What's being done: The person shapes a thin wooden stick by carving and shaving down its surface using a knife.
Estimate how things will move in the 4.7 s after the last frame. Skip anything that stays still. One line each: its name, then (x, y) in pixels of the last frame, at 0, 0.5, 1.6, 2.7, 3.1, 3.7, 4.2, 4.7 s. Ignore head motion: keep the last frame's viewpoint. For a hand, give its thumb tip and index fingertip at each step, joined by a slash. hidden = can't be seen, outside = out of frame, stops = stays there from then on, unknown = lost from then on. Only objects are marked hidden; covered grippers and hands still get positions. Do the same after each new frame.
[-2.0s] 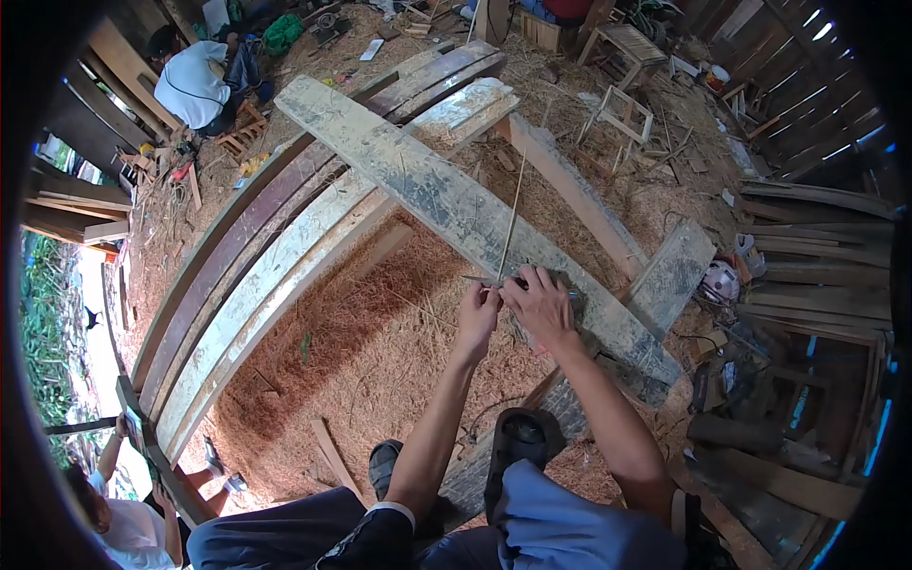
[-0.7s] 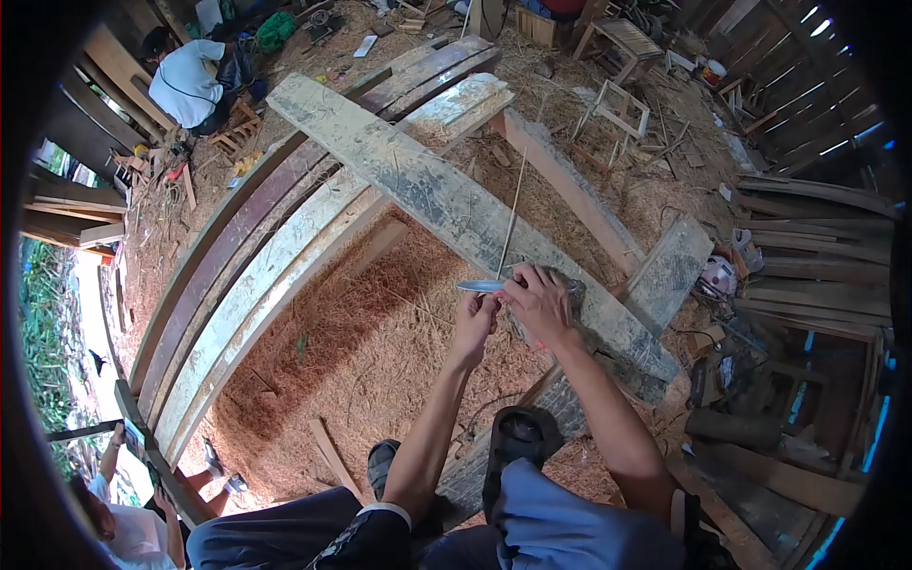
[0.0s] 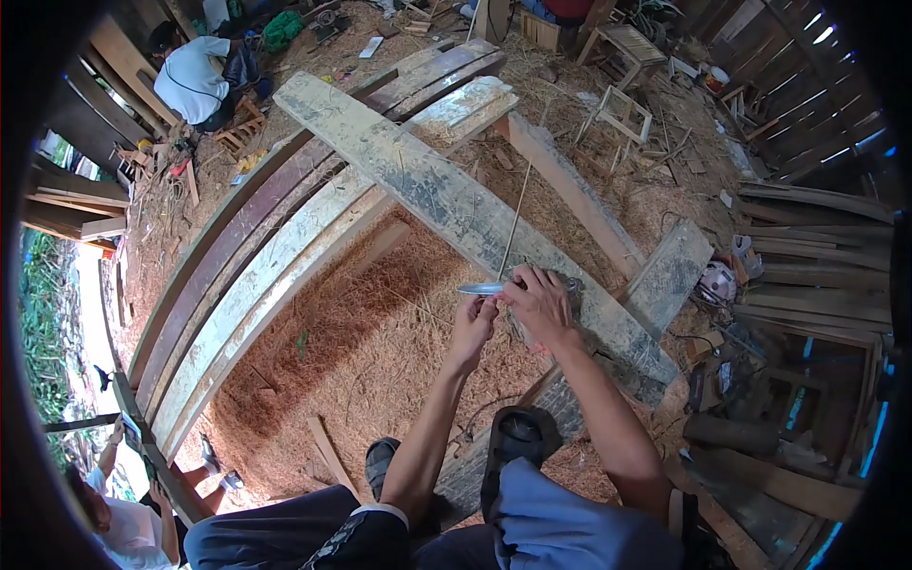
thin wooden stick: (512, 232) (512, 240) (508, 249) (497, 255) (501, 246) (499, 249) (497, 251) (490, 255)
left hand: (493, 298)/(498, 295) (490, 298)/(495, 298) (475, 310)/(479, 313) (476, 284)/(486, 286) (484, 288)/(492, 292) (479, 298)/(490, 294) (478, 303)/(488, 298) (477, 307)/(486, 304)
right hand: (507, 295)/(509, 292) (505, 295)/(511, 291) (500, 296)/(512, 288) (502, 287)/(519, 278) (502, 286)/(520, 276) (503, 289)/(519, 280) stops

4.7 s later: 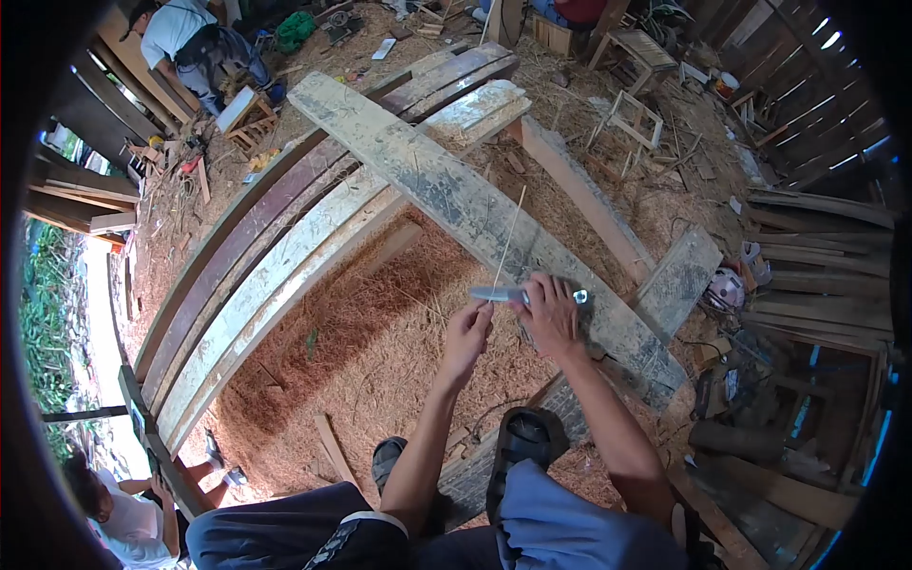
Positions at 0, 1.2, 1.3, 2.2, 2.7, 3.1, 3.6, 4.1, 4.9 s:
thin wooden stick: (503, 256) (127, 251) (137, 283) (139, 363) (157, 368) (154, 349) (149, 378) (147, 391) (192, 394)
knife with steel blade: (526, 295) (145, 380) (160, 395) (176, 421) (186, 427) (186, 421) (190, 378) (196, 414) (194, 354)
left hand: (490, 308)/(498, 305) (163, 385)/(184, 389) (177, 405)/(201, 417) (171, 446)/(201, 444) (185, 450)/(210, 449) (188, 448)/(213, 449) (181, 457)/(204, 464) (177, 455)/(198, 451) (219, 475)/(239, 477)
right hand: (508, 303)/(528, 286) (156, 398)/(129, 346) (174, 415)/(144, 367) (200, 433)/(165, 418) (193, 446)/(193, 414) (193, 440)/(197, 413) (191, 407)/(220, 382) (201, 439)/(222, 415) (189, 387)/(230, 361)

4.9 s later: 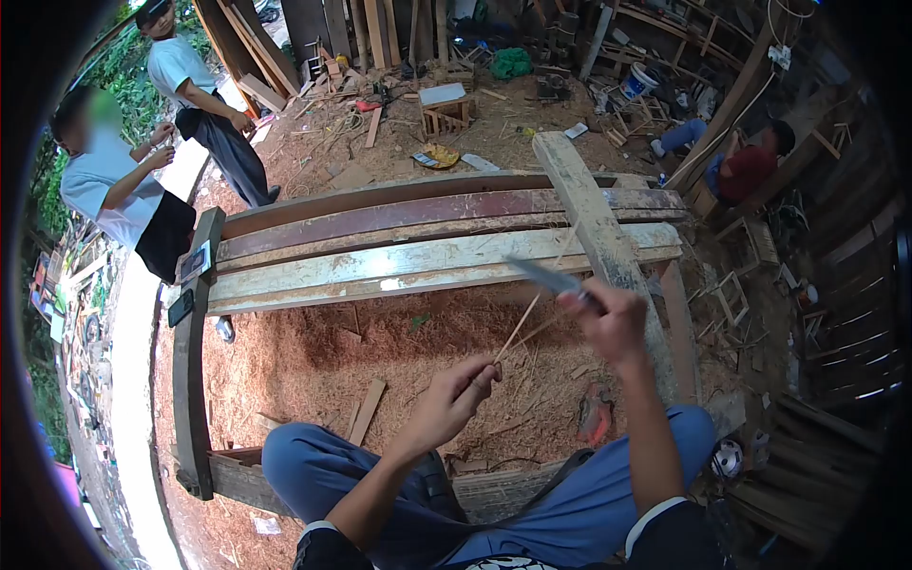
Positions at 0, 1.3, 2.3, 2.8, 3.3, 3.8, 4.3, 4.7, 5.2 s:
thin wooden stick: (532, 305) (503, 284) (518, 286) (512, 287) (515, 300) (507, 294) (507, 281) (502, 291) (507, 299)
knife with steel blade: (564, 285) (513, 319) (496, 338) (481, 349) (560, 282) (526, 296) (500, 332) (488, 333) (478, 350)
left hand: (493, 372)/(497, 382) (481, 348)/(487, 362) (478, 359)/(479, 349) (467, 366)/(471, 360) (472, 367)/(474, 366) (475, 363)/(477, 367) (471, 355)/(476, 355) (470, 360)/(469, 364) (470, 360)/(471, 363)
right hand: (558, 302)/(578, 305) (507, 331)/(535, 331) (491, 352)/(524, 343) (482, 361)/(516, 353) (553, 292)/(579, 305) (523, 309)/(545, 315) (497, 342)/(531, 334) (488, 348)/(516, 345) (475, 367)/(502, 356)

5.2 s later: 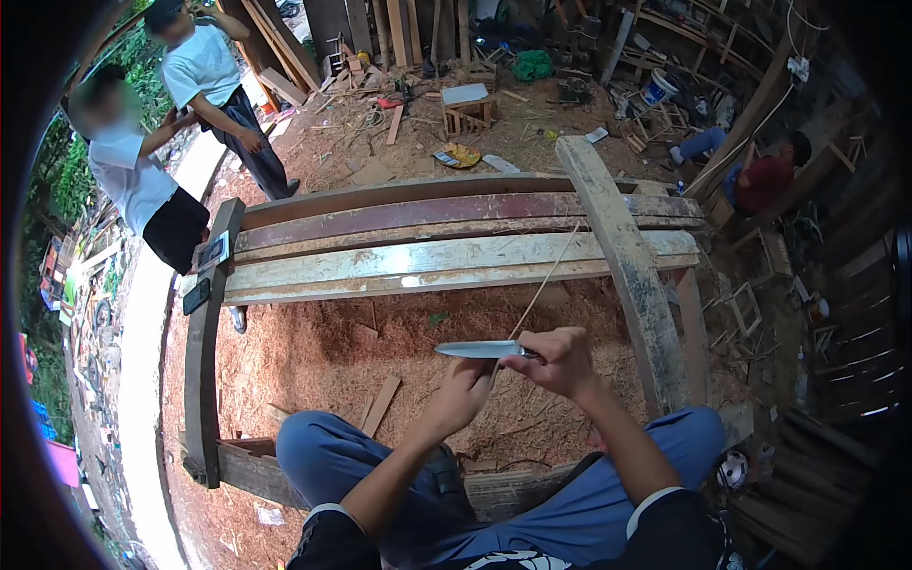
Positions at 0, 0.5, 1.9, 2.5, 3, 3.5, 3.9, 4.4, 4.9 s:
thin wooden stick: (534, 299) (532, 294) (530, 291) (507, 298) (497, 299) (469, 290) (438, 292) stops
knife with steel blade: (504, 349) (520, 333) (511, 345) (520, 297) (491, 311) (448, 341) (427, 324) (457, 295) (422, 344)
left hand: (496, 358)/(496, 361) (501, 355)/(500, 364) (498, 362)/(497, 372) (483, 361)/(484, 371) (474, 361)/(477, 368) (448, 356)/(449, 367) (420, 357)/(425, 365) (416, 362)/(422, 372) (413, 362)/(419, 372)
right hand: (502, 365)/(528, 355) (516, 344)/(539, 341) (507, 362)/(537, 354) (515, 316)/(540, 321) (492, 325)/(510, 323) (450, 355)/(477, 343) (426, 336)/(462, 332) (454, 310)/(484, 312) (424, 349)/(459, 341)

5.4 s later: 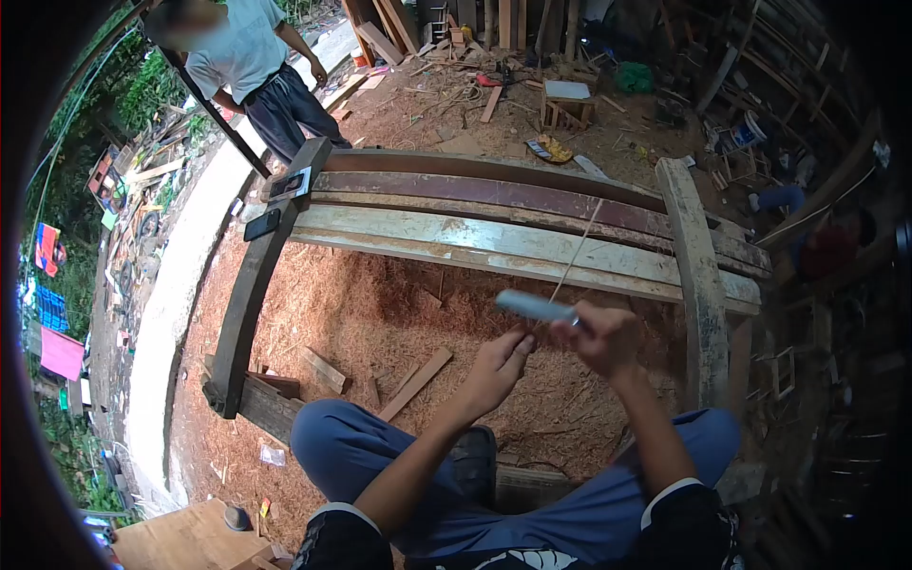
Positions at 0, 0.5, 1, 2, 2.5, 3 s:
thin wooden stick: (563, 278) (566, 278) (577, 282) (569, 287) (571, 287) (516, 255)
knife with steel blade: (556, 312) (570, 298) (556, 318) (534, 328) (535, 323) (592, 323)
left hand: (532, 340)/(533, 351) (534, 344)/(533, 352) (538, 348)/(538, 356) (522, 348)/(526, 348) (534, 345)/(533, 351) (499, 316)/(504, 311)
right hand: (551, 329)/(582, 328) (567, 311)/(592, 317) (551, 337)/(580, 338) (531, 341)/(558, 336) (539, 336)/(562, 337) (579, 348)/(610, 338)

